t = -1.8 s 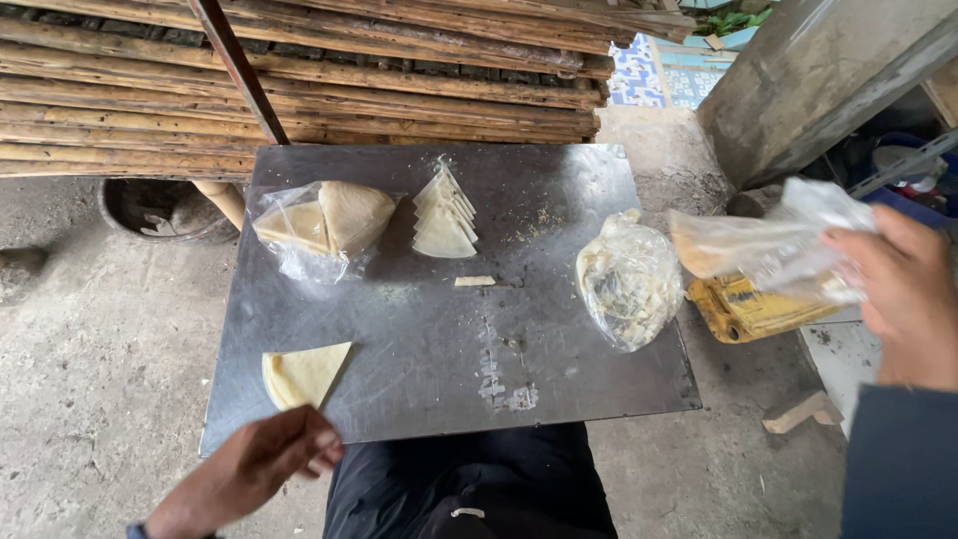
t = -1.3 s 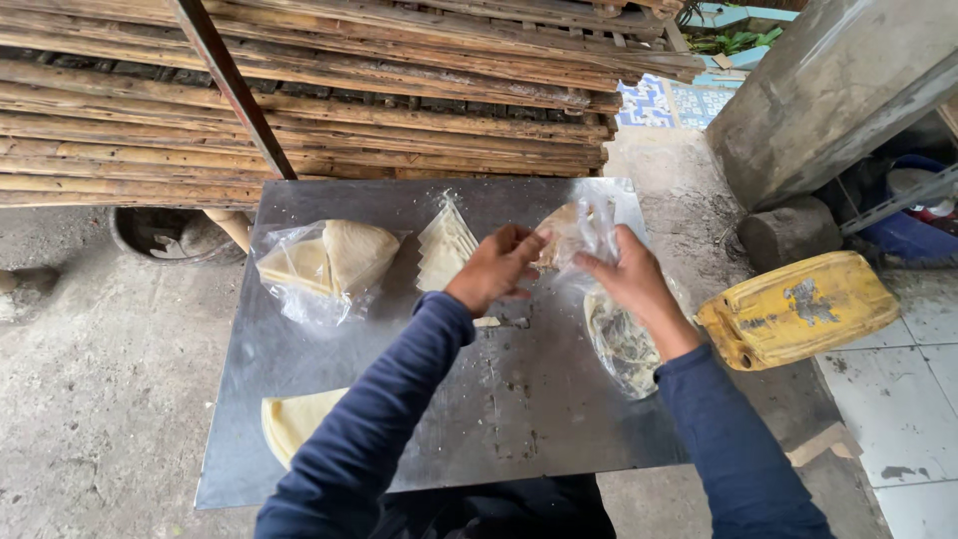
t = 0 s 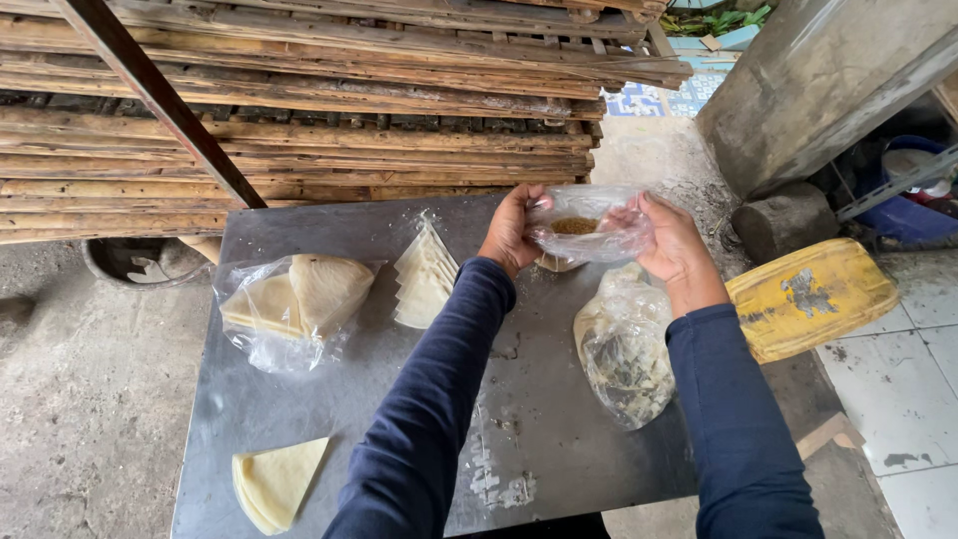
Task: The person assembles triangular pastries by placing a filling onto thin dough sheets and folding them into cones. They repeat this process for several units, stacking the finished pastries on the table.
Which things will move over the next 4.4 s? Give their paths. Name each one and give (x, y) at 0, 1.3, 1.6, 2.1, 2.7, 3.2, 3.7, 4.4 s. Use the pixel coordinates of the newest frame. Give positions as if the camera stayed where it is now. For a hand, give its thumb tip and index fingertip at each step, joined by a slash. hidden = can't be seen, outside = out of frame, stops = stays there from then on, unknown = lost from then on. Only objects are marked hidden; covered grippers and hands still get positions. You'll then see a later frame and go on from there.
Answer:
clear plastic bag of brown filling: (587, 225) (555, 254) stops
small rolled pastry: (447, 374) (447, 374) (443, 372) outside hidden hidden hidden hidden
thin triangular dough sheet: (424, 304) (424, 304) (424, 304) (424, 304) (414, 308) (409, 303) (414, 317) (477, 307)
left hand: (535, 186)/(541, 202) (422, 291)/(424, 282) (379, 350)/(368, 334) (395, 333)/(380, 318) (382, 315)/(371, 300) (394, 317)/(385, 302) (372, 318)/(377, 315) (404, 336)/(411, 334)
right hand: (644, 195)/(636, 206) (570, 321)/(565, 313) (467, 375)/(462, 354) outside (450, 516)/(448, 503) (405, 360)/(412, 323) (436, 329)/(442, 313) (467, 304)/(469, 297)

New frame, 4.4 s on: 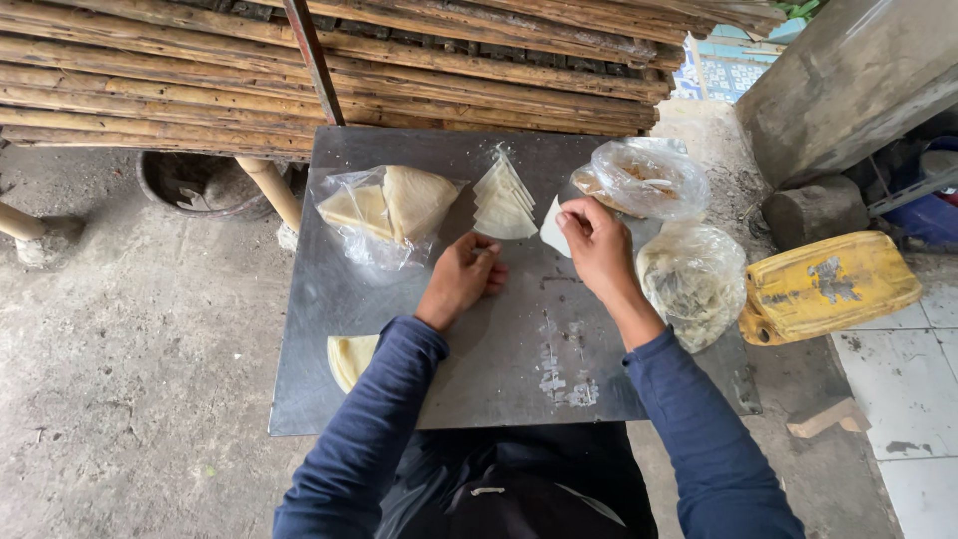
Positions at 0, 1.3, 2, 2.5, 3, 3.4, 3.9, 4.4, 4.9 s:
white plastic spoon: (656, 183) hidden (633, 197) (634, 224) (550, 328) (546, 331) (550, 329) (657, 200) (645, 200)
thin triangular dough sheet: (555, 229) (529, 333) stops
left hand: (494, 246)/(496, 248) (518, 341)/(499, 336) (512, 332)/(498, 320) (502, 335)/(489, 325) (499, 338)/(490, 333) stops
right hand: (557, 217)/(559, 212) (636, 182)/(645, 183) (654, 204)/(650, 206) (663, 237)/(657, 236) (570, 334)/(568, 327) (570, 341)/(569, 331) (573, 327)/(571, 325) (692, 216)/(691, 214) (633, 258)/(633, 232)

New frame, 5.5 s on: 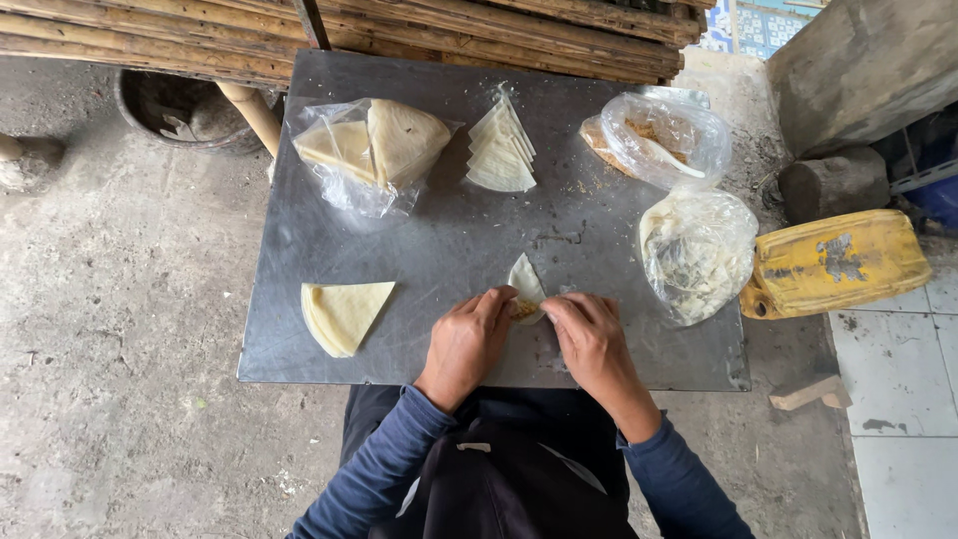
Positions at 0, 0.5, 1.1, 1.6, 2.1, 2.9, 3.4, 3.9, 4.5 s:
left hand: (512, 307)/(509, 292) (507, 309)/(507, 289) (511, 327)/(510, 304) (510, 329)/(509, 306) (509, 322)/(511, 303) (510, 306)/(503, 296) (507, 311)/(502, 302) (508, 299)/(501, 291) (505, 294)/(503, 285)
right hand: (553, 316)/(545, 303) (529, 317)/(532, 302) (528, 332)/(524, 314) (524, 325)/(522, 310) (528, 320)/(524, 307) (523, 326)/(525, 315) (518, 318)/(523, 308) (518, 311)/(522, 301) (522, 301)/(524, 296)

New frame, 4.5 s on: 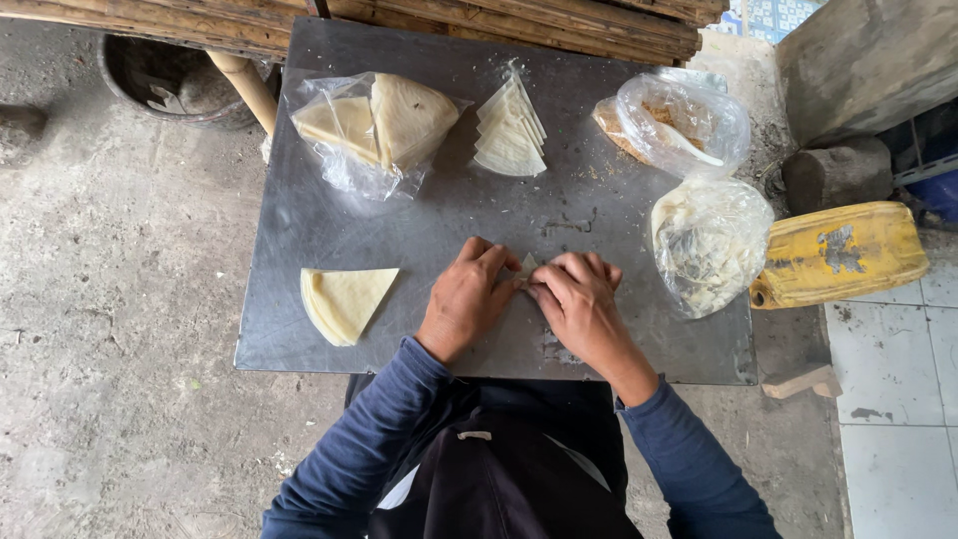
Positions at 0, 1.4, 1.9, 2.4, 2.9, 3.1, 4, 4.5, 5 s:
white plastic spoon: (687, 147) (687, 147) (687, 147) (687, 147) (687, 147) (687, 147) (687, 147) (687, 147) (661, 146)
thin triangular dough sheet: (525, 274) (521, 247) (513, 457) hidden hidden hidden hidden hidden hidden
thin triangular dough sheet: (509, 154) (509, 154) (509, 154) (509, 154) (514, 149) (503, 135) (523, 242) (517, 293) (517, 295)
left hand: (515, 282)/(513, 273) (490, 249)/(492, 238) (487, 242)/(483, 232) (479, 160)/(461, 153) (482, 143)/(469, 128) (488, 144)/(474, 124) (493, 229)/(487, 222) (494, 291)/(480, 273) (494, 295)/(480, 282)
right hand: (532, 290)/(535, 285) (530, 260)/(530, 239) (523, 458)/(517, 444) (497, 364)/(498, 347) (530, 261)/(532, 228) (505, 190)/(512, 152) (527, 274)/(520, 257) (550, 301)/(556, 277) (652, 167)/(661, 152)

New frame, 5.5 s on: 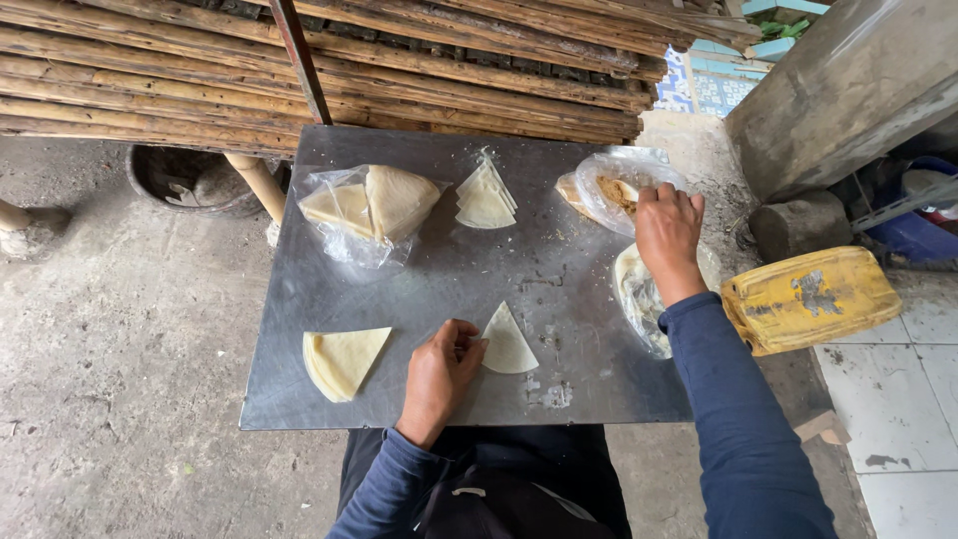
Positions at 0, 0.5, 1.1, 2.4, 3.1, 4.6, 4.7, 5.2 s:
white plastic spoon: (627, 192) (627, 192) (641, 191) (513, 342) (548, 321) (633, 204) stops
right hand: (648, 207)/(649, 196) (642, 200)/(643, 202) (656, 199)/(654, 200) (544, 353)/(529, 335) (572, 321)/(568, 319) (538, 358)/(533, 349) (536, 359)/(532, 350) (518, 355)/(517, 340)

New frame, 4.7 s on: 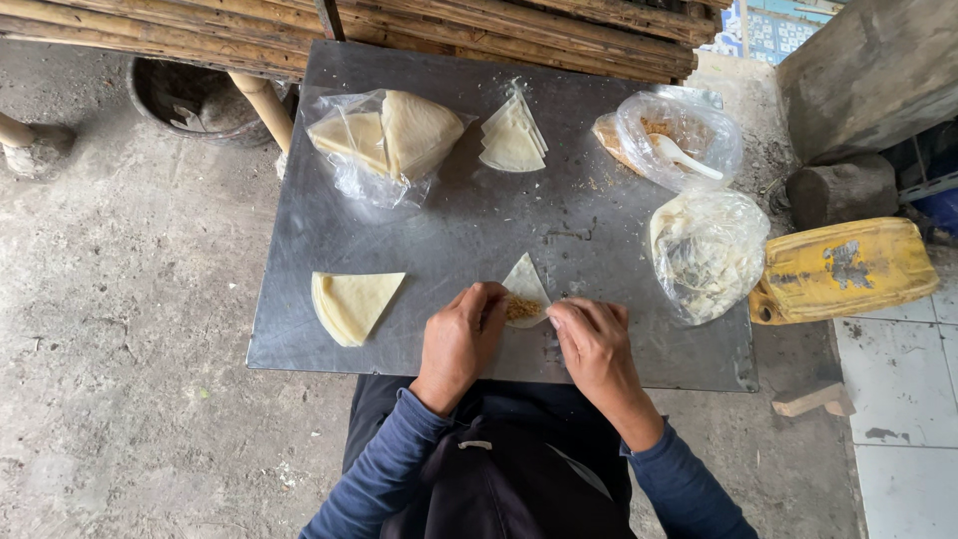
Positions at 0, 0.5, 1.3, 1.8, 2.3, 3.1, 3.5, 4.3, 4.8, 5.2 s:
thin triangular dough sheet: (524, 296) (523, 290) (521, 284) (522, 283) (522, 289) (524, 284) (526, 283) (522, 280) stops
left hand: (503, 303)/(498, 291) (509, 308)/(508, 284) (509, 320)/(511, 301) (508, 316)/(512, 296) (505, 301)/(506, 293) (513, 303)/(509, 295) (514, 295)/(507, 287) (508, 287)/(503, 280) (507, 280)/(501, 273) (505, 281)/(504, 269)
right hand: (556, 319)/(552, 309) (537, 313)/(538, 297) (532, 322)/(525, 307) (529, 314)/(525, 301) (532, 304)/(530, 296) (524, 312)/(530, 293) (525, 308)/(528, 298) (527, 299)/(527, 291) (528, 292)/(528, 286) (537, 298)/(528, 274)

